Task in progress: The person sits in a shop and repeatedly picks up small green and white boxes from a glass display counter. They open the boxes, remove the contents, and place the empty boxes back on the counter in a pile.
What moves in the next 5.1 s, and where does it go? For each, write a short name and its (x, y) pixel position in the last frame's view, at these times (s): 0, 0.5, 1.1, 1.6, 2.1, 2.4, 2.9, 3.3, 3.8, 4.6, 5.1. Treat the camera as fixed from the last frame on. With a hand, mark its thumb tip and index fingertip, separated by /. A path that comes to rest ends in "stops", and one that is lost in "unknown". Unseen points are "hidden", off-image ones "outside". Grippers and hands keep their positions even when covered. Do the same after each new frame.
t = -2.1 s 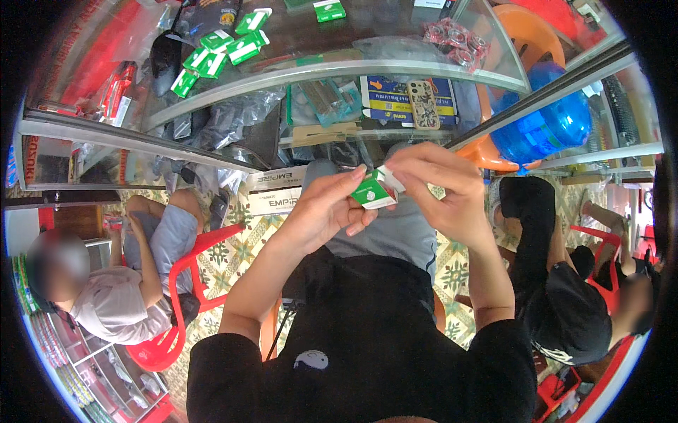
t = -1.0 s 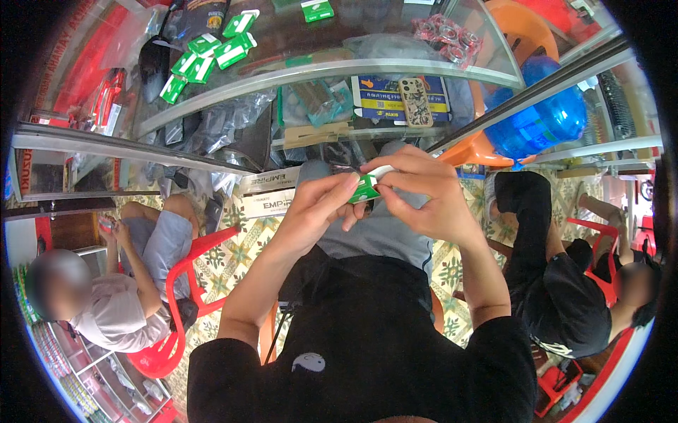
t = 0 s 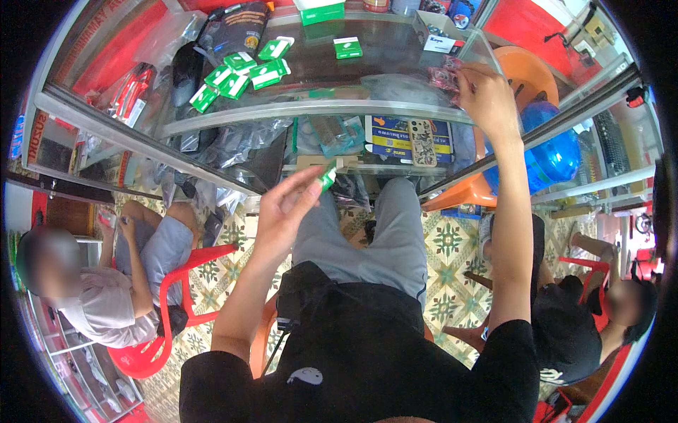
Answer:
small green and white box: (326, 177) (270, 55) (258, 44) stops
small green and white box: (347, 48) (347, 48) (347, 48) (407, 150) (395, 184) (381, 185) (378, 198) (379, 204) (379, 213) (377, 204) (376, 205)
bearing in red plastic wrapper: (453, 72) (463, 102) stops
left hand: (316, 187)/(318, 170) (282, 67)/(273, 48) (353, 58)/(344, 32) (402, 148)/(404, 138) (365, 182)/(393, 170) (364, 187)/(383, 176) (380, 209)/(380, 184) (381, 218)/(383, 182) (386, 230)/(390, 187) (381, 223)/(382, 179) (378, 222)/(382, 181)
right hand: (462, 76)/(463, 73) (453, 146)/(453, 146) (436, 182)/(438, 180) (421, 182)/(432, 151) (404, 196)/(407, 174) (405, 202)/(408, 176) (401, 206)/(400, 191) (401, 208)/(399, 198) (400, 219)/(395, 204) (398, 204)/(395, 191) (399, 203)/(395, 193)

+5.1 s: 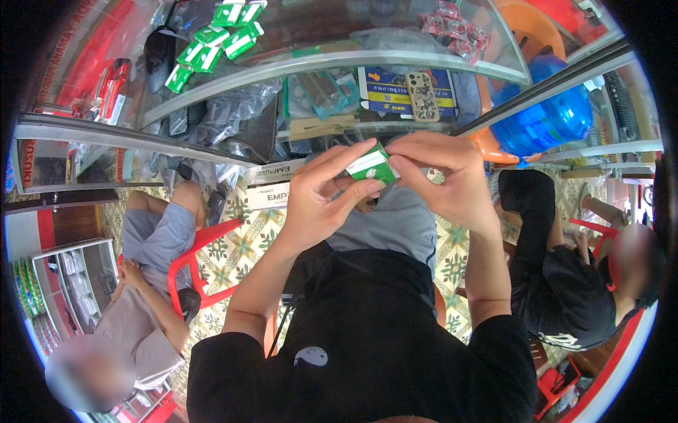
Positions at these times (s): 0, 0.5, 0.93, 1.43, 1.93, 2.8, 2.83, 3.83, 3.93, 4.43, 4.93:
small green and white box: (372, 166) (373, 165) (366, 163) (366, 166) (366, 161) (334, 153) (334, 155) (270, 105) (242, 78) (221, 35) (234, 34)
bearing in red plastic wrapper: hidden hidden hidden (388, 162) (420, 130) (467, 83) (478, 58) (478, 37) stops
left hand: (375, 186)/(376, 139) (375, 184)/(376, 140) (367, 183)/(366, 141) (367, 184)/(365, 143) (365, 180)/(365, 143) (334, 166)/(329, 137) (333, 167)/(328, 138) (284, 121)/(261, 91) (256, 92)/(230, 69) (235, 42)/(221, 18) (264, 104)/(256, 74)
right hand: (397, 162)/(391, 152) (400, 157)/(393, 149) (402, 159)/(398, 139) (402, 158)/(384, 146) (392, 172)/(388, 157) (484, 82)/(483, 77) (494, 70)/(494, 64) (452, 118)/(451, 111) (442, 135)/(442, 129) (444, 158)/(443, 153) (437, 163)/(436, 157)

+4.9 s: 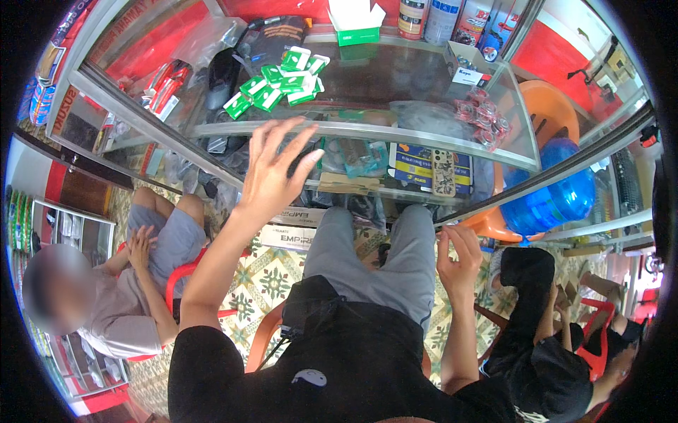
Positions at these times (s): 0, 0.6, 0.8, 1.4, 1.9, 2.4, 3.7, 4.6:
small green and white box: (297, 81) (297, 81) (297, 81) (297, 81) (297, 81) (306, 83) (358, 262) (376, 250)
bearing in red plastic wrapper: (500, 127) (500, 127) (500, 127) (500, 127) (500, 127) (500, 127) (504, 131) (458, 201)
left hand: (312, 155)/(313, 127) (260, 128)/(241, 104) (260, 124)/(242, 98) (272, 104)/(253, 83) (293, 104)/(278, 82) (303, 97)/(302, 67) (342, 268)/(355, 232) (383, 267)/(372, 226)
right hand: (446, 235)/(447, 230) (441, 242)/(441, 237) (440, 244)/(441, 239) (435, 248)/(436, 243) (433, 250)/(434, 246) (433, 251)/(433, 245) (513, 127)/(520, 117) (455, 203)/(459, 181)

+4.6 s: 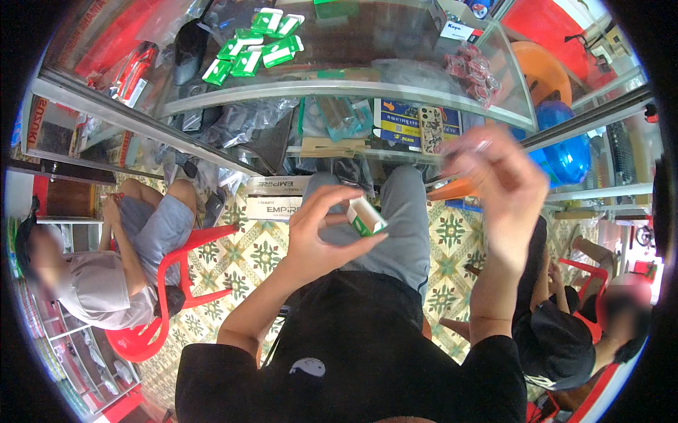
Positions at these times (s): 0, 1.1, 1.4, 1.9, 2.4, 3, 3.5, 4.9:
small green and white box: (367, 217) (363, 182) (368, 192) (358, 197) (361, 203) (366, 194) (373, 203) (379, 213)
bearing in red plastic wrapper: (458, 159) (377, 171) hidden hidden hidden hidden hidden hidden
left hand: (376, 235)/(361, 191) (363, 190)/(364, 158) (370, 199)/(373, 162) (365, 201)/(352, 167) (357, 201)/(347, 171) (353, 190)/(346, 166) (375, 206)/(374, 186) (383, 227)/(386, 198)
right hand: (454, 161)/(457, 137) (389, 187)/(384, 167) (382, 194)/(375, 177) (372, 201)/(370, 182) (372, 226)/(372, 196) (365, 223)/(383, 180) (377, 223)/(385, 188) (391, 212)/(389, 197)

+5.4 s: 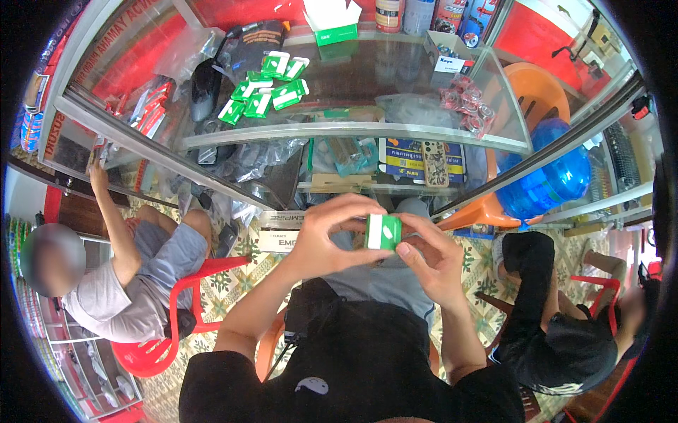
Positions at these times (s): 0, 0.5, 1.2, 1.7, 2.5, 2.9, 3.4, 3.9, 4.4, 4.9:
small green and white box: (383, 233) (340, 16) hidden hidden hidden hidden hidden hidden hidden hidden
small green and white box: (289, 94) (289, 94) (299, 85) (332, 100) (369, 189) (375, 195) (387, 209) stops
bearing in red plastic wrapper: (472, 124) (472, 124) (472, 124) (472, 124) (475, 130) (477, 133) (397, 188) (390, 195) (392, 204) (388, 207)
left hand: (381, 251)/(384, 210) (350, 26)/(332, 8) (319, 94)/(309, 69) (336, 103)/(336, 73) (373, 195)/(364, 148) (381, 211)/(376, 177) (396, 218)/(385, 181) (394, 223)/(378, 192) (395, 224)/(383, 196) (387, 227)/(369, 188)
right hand: (398, 245)/(397, 224) (412, 253)/(411, 242) (444, 237)/(444, 231) (479, 144)/(486, 134) (467, 138)/(478, 122) (468, 140)/(476, 122) (404, 200)/(403, 176) (418, 207)/(395, 191) (417, 216)/(394, 191) (399, 224)/(393, 203)

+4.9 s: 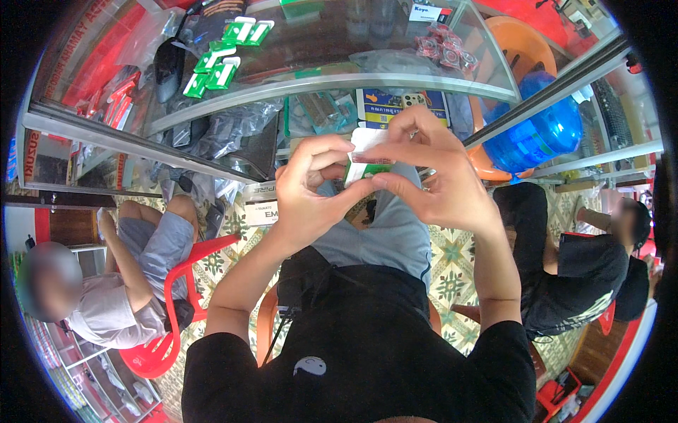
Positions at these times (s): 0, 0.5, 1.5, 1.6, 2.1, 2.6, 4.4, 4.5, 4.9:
small green and white box: (367, 164) (368, 163) (365, 171) (369, 172) (372, 187) (375, 197) outside outside hidden
left hand: (371, 182)/(346, 141) (375, 185)/(363, 156) (371, 187)/(354, 151) (372, 185)/(361, 151) (361, 177)/(363, 161) (364, 191)/(370, 175) outside outside (270, 41)/(268, 17)
right hand: (383, 178)/(373, 154) (391, 172)/(388, 154) (386, 169)/(375, 154) (390, 167)/(377, 154) (389, 174)/(377, 165) (386, 181)/(377, 172) (402, 202)/(392, 200) (404, 202)/(395, 200) (427, 183)/(419, 183)

